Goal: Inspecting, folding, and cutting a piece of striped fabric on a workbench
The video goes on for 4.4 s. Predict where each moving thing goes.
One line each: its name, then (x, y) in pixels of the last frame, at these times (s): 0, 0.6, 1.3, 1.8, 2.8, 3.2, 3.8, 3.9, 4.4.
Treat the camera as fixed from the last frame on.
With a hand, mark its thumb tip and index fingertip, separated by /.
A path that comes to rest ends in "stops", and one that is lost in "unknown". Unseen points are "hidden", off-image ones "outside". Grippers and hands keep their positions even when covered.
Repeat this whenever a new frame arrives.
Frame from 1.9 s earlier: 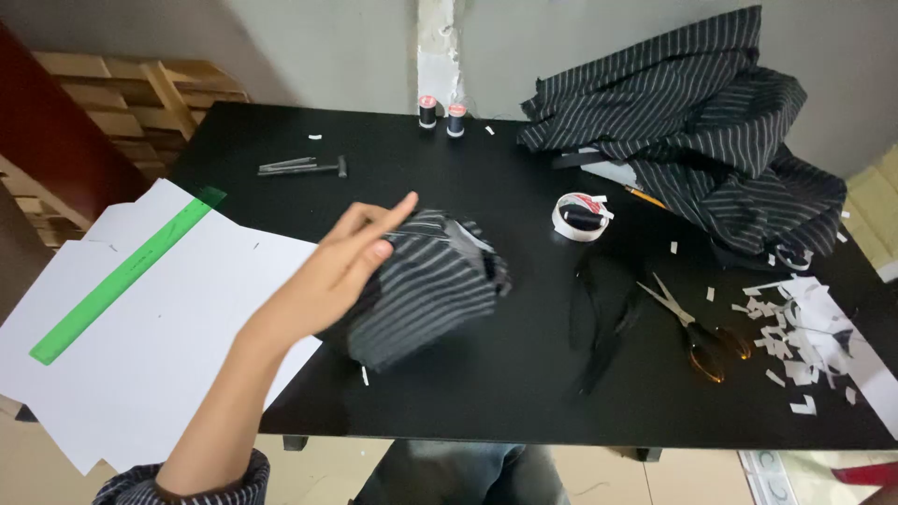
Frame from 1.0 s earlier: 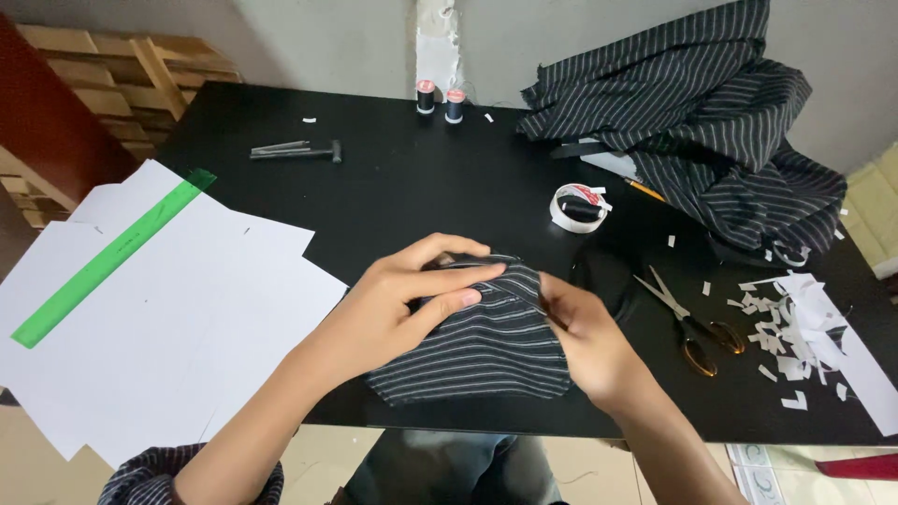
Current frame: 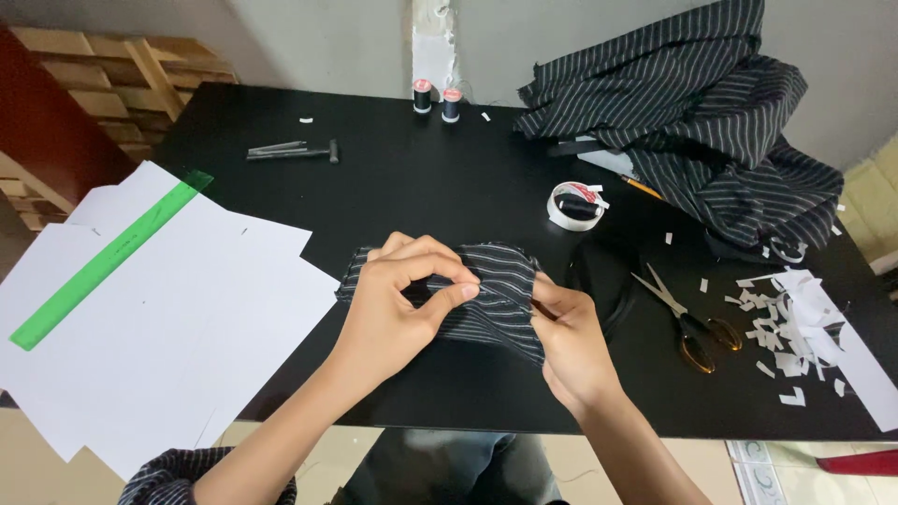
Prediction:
black striped fabric pouch: (456, 297) (456, 298) (456, 296) (463, 298) (474, 327) (465, 320) (441, 286) (443, 269) (452, 283)
left hand: (473, 288)/(477, 289) (479, 293)/(483, 297) (491, 298)/(497, 302) (495, 302)/(502, 302) (502, 298)/(506, 296) (491, 287)/(494, 288) (466, 241)/(467, 243) (480, 243)/(477, 249) (509, 274)/(513, 275)
right hand: (507, 313)/(493, 276) (506, 312)/(493, 275) (513, 310)/(503, 293) (517, 311)/(503, 292) (509, 327)/(512, 330) (499, 318)/(491, 299) (580, 266)/(570, 251) (534, 272)/(533, 260) (508, 290)/(513, 290)

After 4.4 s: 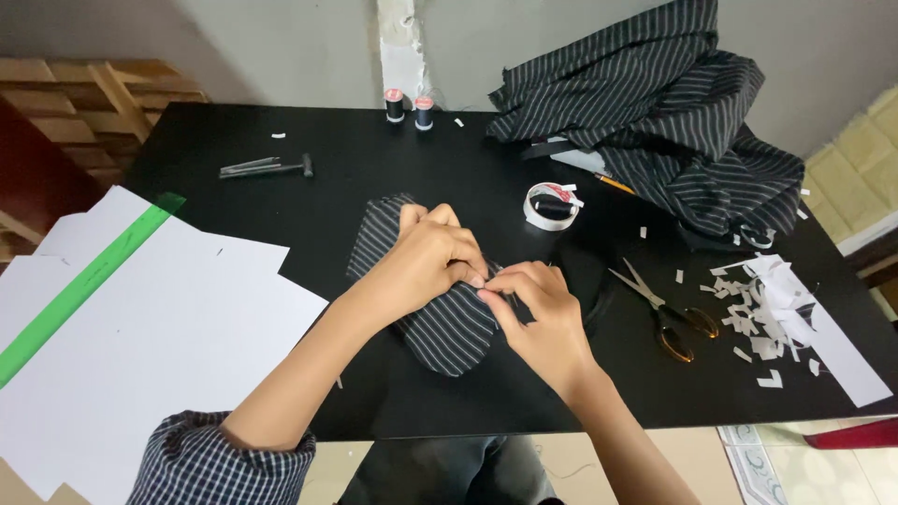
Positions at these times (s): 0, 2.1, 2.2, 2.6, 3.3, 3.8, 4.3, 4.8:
black striped fabric pouch: (428, 292) (393, 232) (394, 231) (437, 234) (441, 233) (441, 232) (436, 232) (425, 233)
left hand: (484, 279)/(489, 280) (384, 279)/(368, 269) (394, 278)/(383, 270) (428, 284)/(418, 270) (426, 292)/(412, 270) (430, 304)/(427, 298) (437, 302)/(416, 330) (430, 294)/(420, 317)

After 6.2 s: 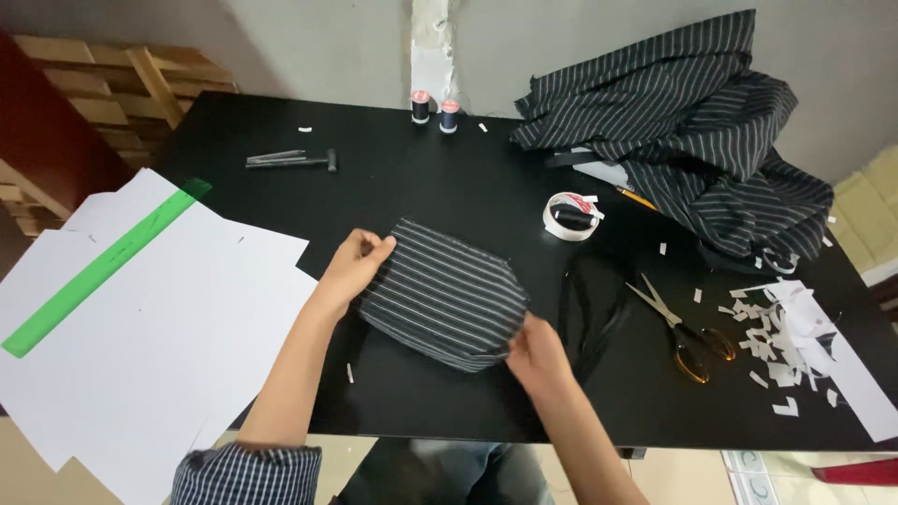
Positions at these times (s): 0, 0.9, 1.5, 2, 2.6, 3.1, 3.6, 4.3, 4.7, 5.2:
black striped fabric pouch: (445, 296) (425, 292) (373, 262) (342, 255) (433, 280) (452, 317) (459, 328) (458, 331) (462, 333) (455, 316)
left hand: (393, 239)/(382, 249) (313, 235)/(357, 233) (246, 230)/(288, 225) (214, 233)/(254, 225) (291, 253)/(331, 237) (381, 280)/(400, 266) (459, 301)/(476, 280) (454, 301)/(468, 297) (464, 302)/(475, 298) (468, 300)/(476, 300)
right hand: (508, 321)/(510, 309) (532, 311)/(529, 312) (714, 294)/(717, 275) (887, 412)/(888, 357) (693, 305)/(675, 310) (497, 308)/(493, 315) (516, 329)/(515, 342) (518, 341)/(501, 339) (531, 343)/(512, 341) (500, 314)/(489, 307)

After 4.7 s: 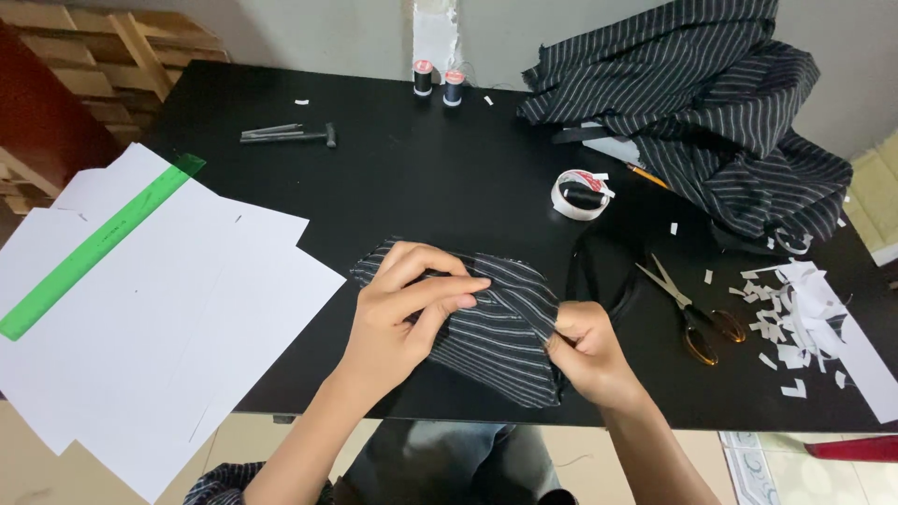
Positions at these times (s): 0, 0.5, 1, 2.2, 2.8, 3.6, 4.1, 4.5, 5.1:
black striped fabric pouch: (470, 323) (463, 306) (452, 298) (452, 301) (455, 309) (468, 318) (458, 309) (462, 265) (442, 224)
left hand: (474, 292)/(486, 288) (478, 289)/(487, 289) (469, 279)/(481, 283) (477, 294)/(488, 305) (491, 302)/(499, 313) (505, 308)/(514, 325) (508, 293)/(516, 298) (489, 361)/(493, 382) (481, 271)/(453, 283)
right hand: (540, 331)/(520, 329) (510, 302)/(498, 296) (497, 315)/(488, 292) (501, 317)/(496, 303) (503, 329)/(495, 320) (520, 343)/(531, 347) (521, 344)/(515, 332) (496, 334)/(480, 321) (488, 274)/(487, 264)

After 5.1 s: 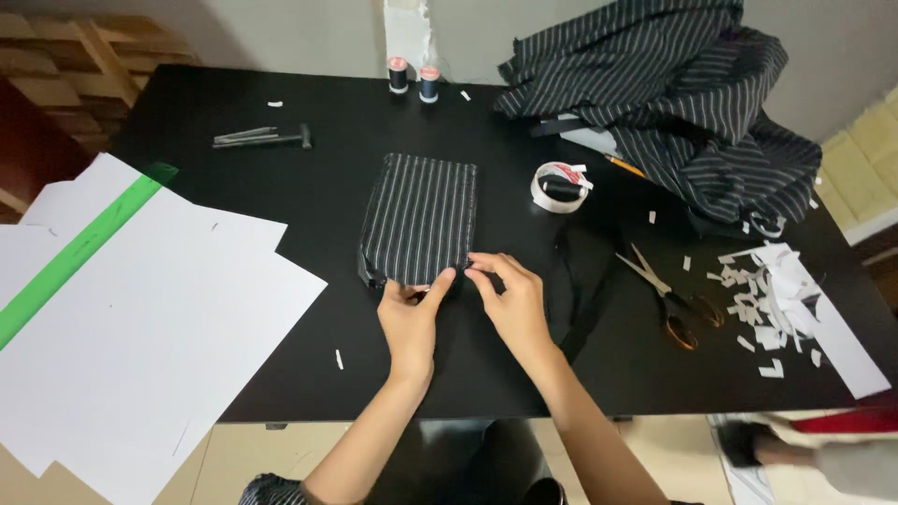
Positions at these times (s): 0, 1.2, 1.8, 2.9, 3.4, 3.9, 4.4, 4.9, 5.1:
black striped fabric pouch: (420, 222) (406, 187) (452, 198) (447, 198) (434, 190) (435, 197) (435, 195) (414, 227) (407, 269)
left hand: (461, 268)/(434, 280) (409, 238)/(378, 216) (436, 260)/(430, 254) (435, 265)/(430, 258) (446, 269)/(436, 278) (443, 267)/(431, 281) (442, 260)/(432, 276) (474, 315)/(464, 308) (495, 357)/(516, 318)

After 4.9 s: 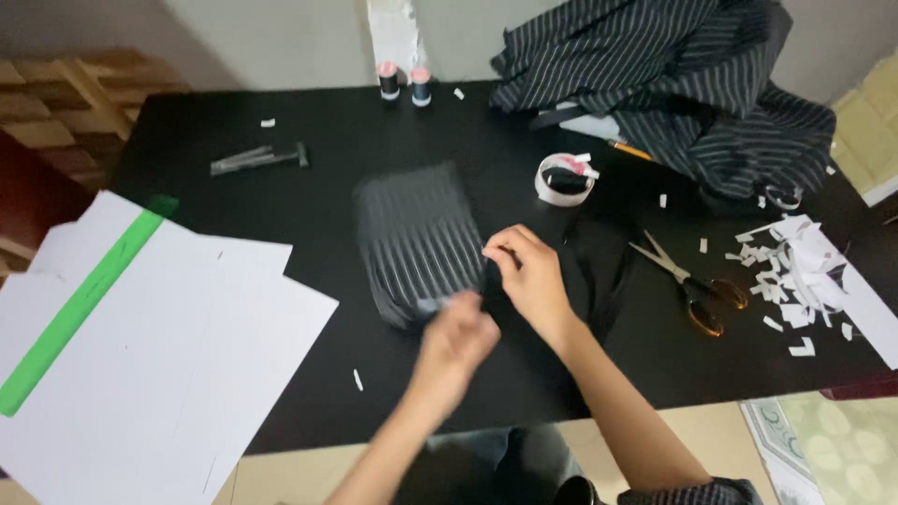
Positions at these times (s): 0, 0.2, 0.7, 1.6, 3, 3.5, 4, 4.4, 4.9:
black striped fabric pouch: (420, 243) (416, 287) (445, 289) (441, 270) (427, 243) (463, 291) (438, 304) stops
left hand: (489, 322)/(478, 314) (516, 373)/(534, 326) (382, 229)/(386, 236) (354, 216)/(371, 210) (302, 214)/(332, 210) (362, 273)/(398, 253) (472, 316)/(507, 274) (472, 294)/(469, 277) (482, 296)/(478, 294)
right hand: (485, 247)/(488, 250) (516, 234)/(506, 232) (505, 310)/(498, 291) (523, 272)/(509, 276) (806, 243)/(808, 235) (509, 296)/(497, 284) (502, 316)/(483, 308) (495, 296)/(479, 285) (500, 304)/(482, 293)

